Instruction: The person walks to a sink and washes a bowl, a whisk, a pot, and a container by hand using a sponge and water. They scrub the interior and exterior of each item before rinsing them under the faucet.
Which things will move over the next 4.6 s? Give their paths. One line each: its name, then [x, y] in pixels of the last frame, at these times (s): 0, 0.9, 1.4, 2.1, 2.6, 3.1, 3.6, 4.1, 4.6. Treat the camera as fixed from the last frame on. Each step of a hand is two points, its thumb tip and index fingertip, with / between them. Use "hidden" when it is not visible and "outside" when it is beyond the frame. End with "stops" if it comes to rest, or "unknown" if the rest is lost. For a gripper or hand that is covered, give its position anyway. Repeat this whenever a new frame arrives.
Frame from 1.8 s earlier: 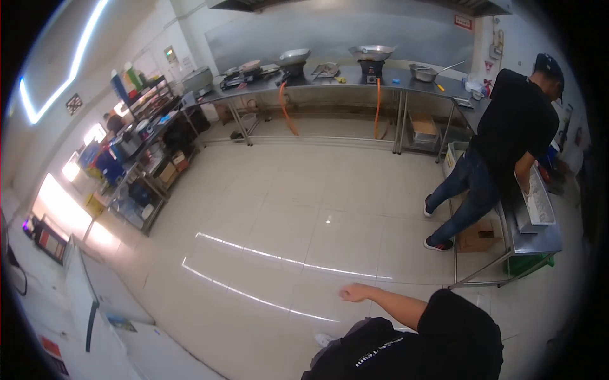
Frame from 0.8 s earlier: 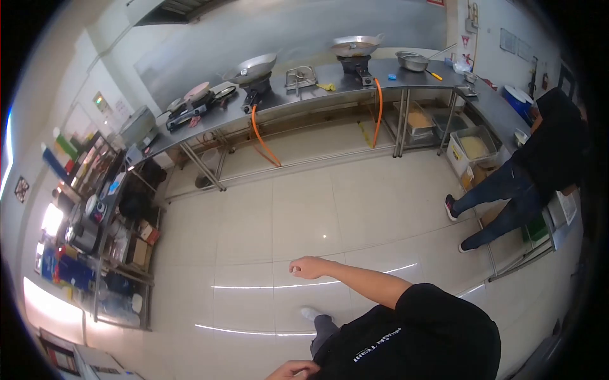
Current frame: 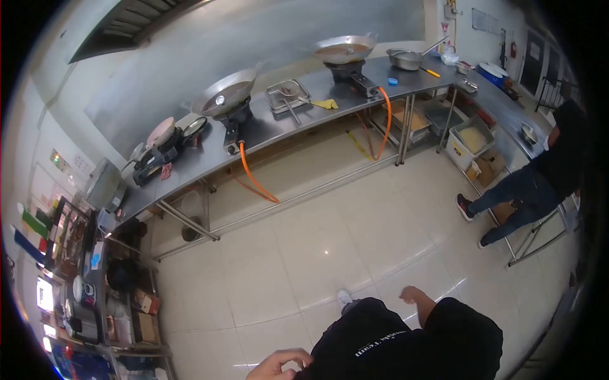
left hand: [294, 374]/[313, 367] [175, 273]/[201, 276] [126, 282]/[145, 279] [97, 303]/[110, 301] [86, 342]/[94, 338] [92, 354]/[94, 355] outside/[102, 378] unknown
right hand: [402, 299]/[404, 302] [332, 255]/[335, 256] [219, 244]/[222, 245] [152, 267]/[154, 266] [143, 309]/[146, 308] [141, 315]/[144, 314] [124, 368]/[126, 368] outside outside

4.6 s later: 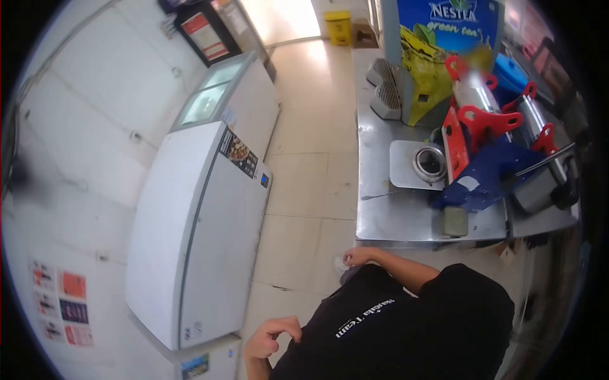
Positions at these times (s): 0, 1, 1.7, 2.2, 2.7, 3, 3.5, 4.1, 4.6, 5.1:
clear plastic cup with red patterned seal and straw: hidden hidden hidden hidden [467, 58] [467, 58] [467, 58] [467, 60] [471, 36] [464, 7]
left hand: [279, 346]/[300, 339] [230, 98]/[237, 116] [247, 139]/[245, 144] [306, 65]/[305, 68] [321, 55]/[318, 58] [330, 45]/[329, 48] [366, 30]/[367, 31] [381, 34]/[378, 35] [414, 41]/[412, 41] [459, 38]/[459, 39]
right hand: [346, 265]/[346, 263] [399, 154]/[396, 152] [425, 168]/[424, 171] [337, 119]/[336, 122] [351, 85]/[349, 89] [345, 78]/[343, 82] [357, 42]/[360, 46] [459, 56]/[466, 62] [465, 34]/[472, 34] [463, 6]/[469, 4]

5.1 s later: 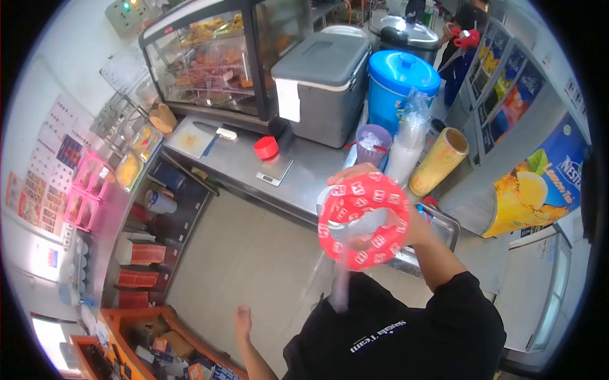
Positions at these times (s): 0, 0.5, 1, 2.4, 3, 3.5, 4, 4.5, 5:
clear plastic cup with red patterned seal and straw: [363, 218] [372, 180] [342, 157] [473, 260] [478, 244] [478, 244] [478, 244] hidden hidden
left hand: [247, 309]/[246, 309] [369, 245]/[378, 221] [340, 193]/[339, 175] [475, 275]/[476, 259] [478, 286]/[478, 274] [540, 269]/[542, 262] [496, 260]/[491, 257] [531, 158]/[529, 156] [507, 149]/[504, 151]
right hand: [351, 238]/[347, 184] [364, 177]/[355, 136] [338, 152]/[325, 118] outside [486, 350]/[489, 347] [478, 356]/[477, 357] [545, 240]/[545, 239] [549, 188]/[547, 189] [530, 108]/[529, 108]

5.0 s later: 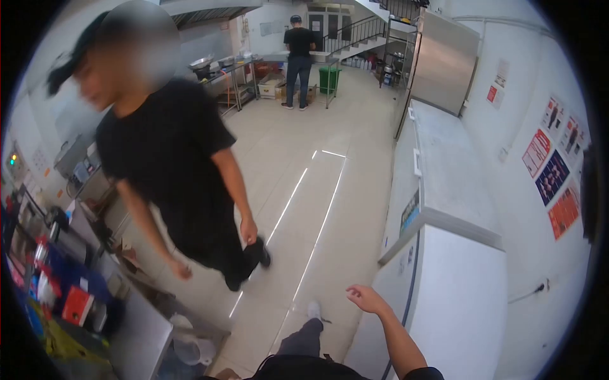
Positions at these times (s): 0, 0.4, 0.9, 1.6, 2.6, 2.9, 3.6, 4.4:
left hand: [239, 370]/[234, 371] [314, 211]/[312, 207] [311, 212]/[309, 215] [337, 89]/[335, 90] [350, 77]/[349, 78] [352, 82]/[351, 83] [348, 64]/[347, 64] [359, 80]/[359, 81]
right hand: [351, 299]/[351, 292] [379, 255]/[378, 256] [366, 127]/[365, 128] [395, 134]/[396, 135] [384, 101]/[384, 102] [387, 96]/[388, 97] [371, 76]/[372, 77] [355, 58]/[354, 59]

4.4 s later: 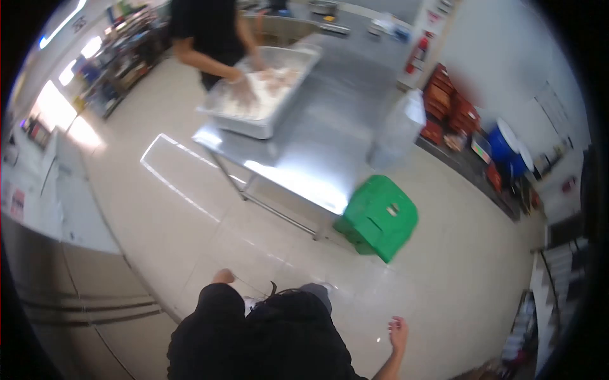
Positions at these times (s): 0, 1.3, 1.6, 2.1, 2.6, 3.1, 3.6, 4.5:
left hand: [234, 279]/[232, 278] [503, 313]/[502, 312] [517, 354]/[516, 354] [499, 348]/[499, 347] outside unknown
right hand: [394, 324]/[393, 321] outside outside outside unknown

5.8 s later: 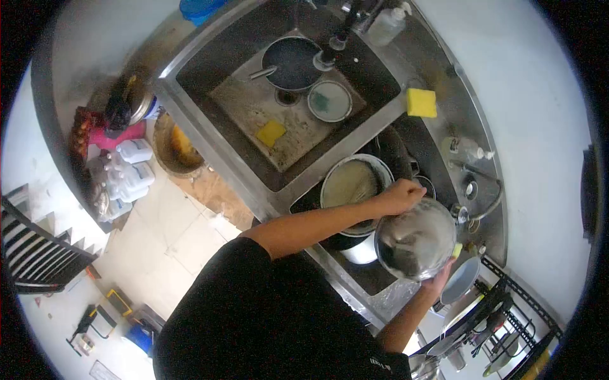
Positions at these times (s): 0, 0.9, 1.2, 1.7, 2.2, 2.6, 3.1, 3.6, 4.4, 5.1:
soapy yellow-green sponge: [457, 250] [426, 272] [417, 276] [413, 287] [410, 281] [408, 286] [411, 284] [418, 294] [386, 284] [394, 275]
small steel mixing bowl: [415, 238] [408, 252] [400, 260] [399, 269] [396, 260] [397, 267] [402, 269] [417, 279] [385, 272] [386, 268]
metal pot with black interior: [291, 64] [291, 64] [291, 71] [287, 73] [284, 69] [290, 97] [289, 102] [437, 281] [441, 225] [449, 200]
metal whisk: [265, 71] [265, 71] [259, 79] [249, 91] [241, 104] [232, 119] [218, 147] [385, 225] [398, 218] [429, 180]
left hand: [424, 191]/[419, 196] [286, 92]/[287, 87] [267, 102]/[271, 85] [280, 96]/[284, 85] [281, 92]/[275, 92] [277, 90]/[269, 90] [235, 106]/[245, 108] [414, 273]/[414, 263] [414, 237]/[417, 231] [410, 171]/[412, 164]
right hand: [451, 256]/[443, 245] [419, 264]/[416, 266] [413, 268]/[405, 276] [408, 279]/[406, 282] [406, 270]/[400, 275] [405, 279]/[398, 283] [405, 280]/[403, 281] [417, 291]/[412, 293] [384, 284]/[384, 286] [386, 272]/[384, 279]

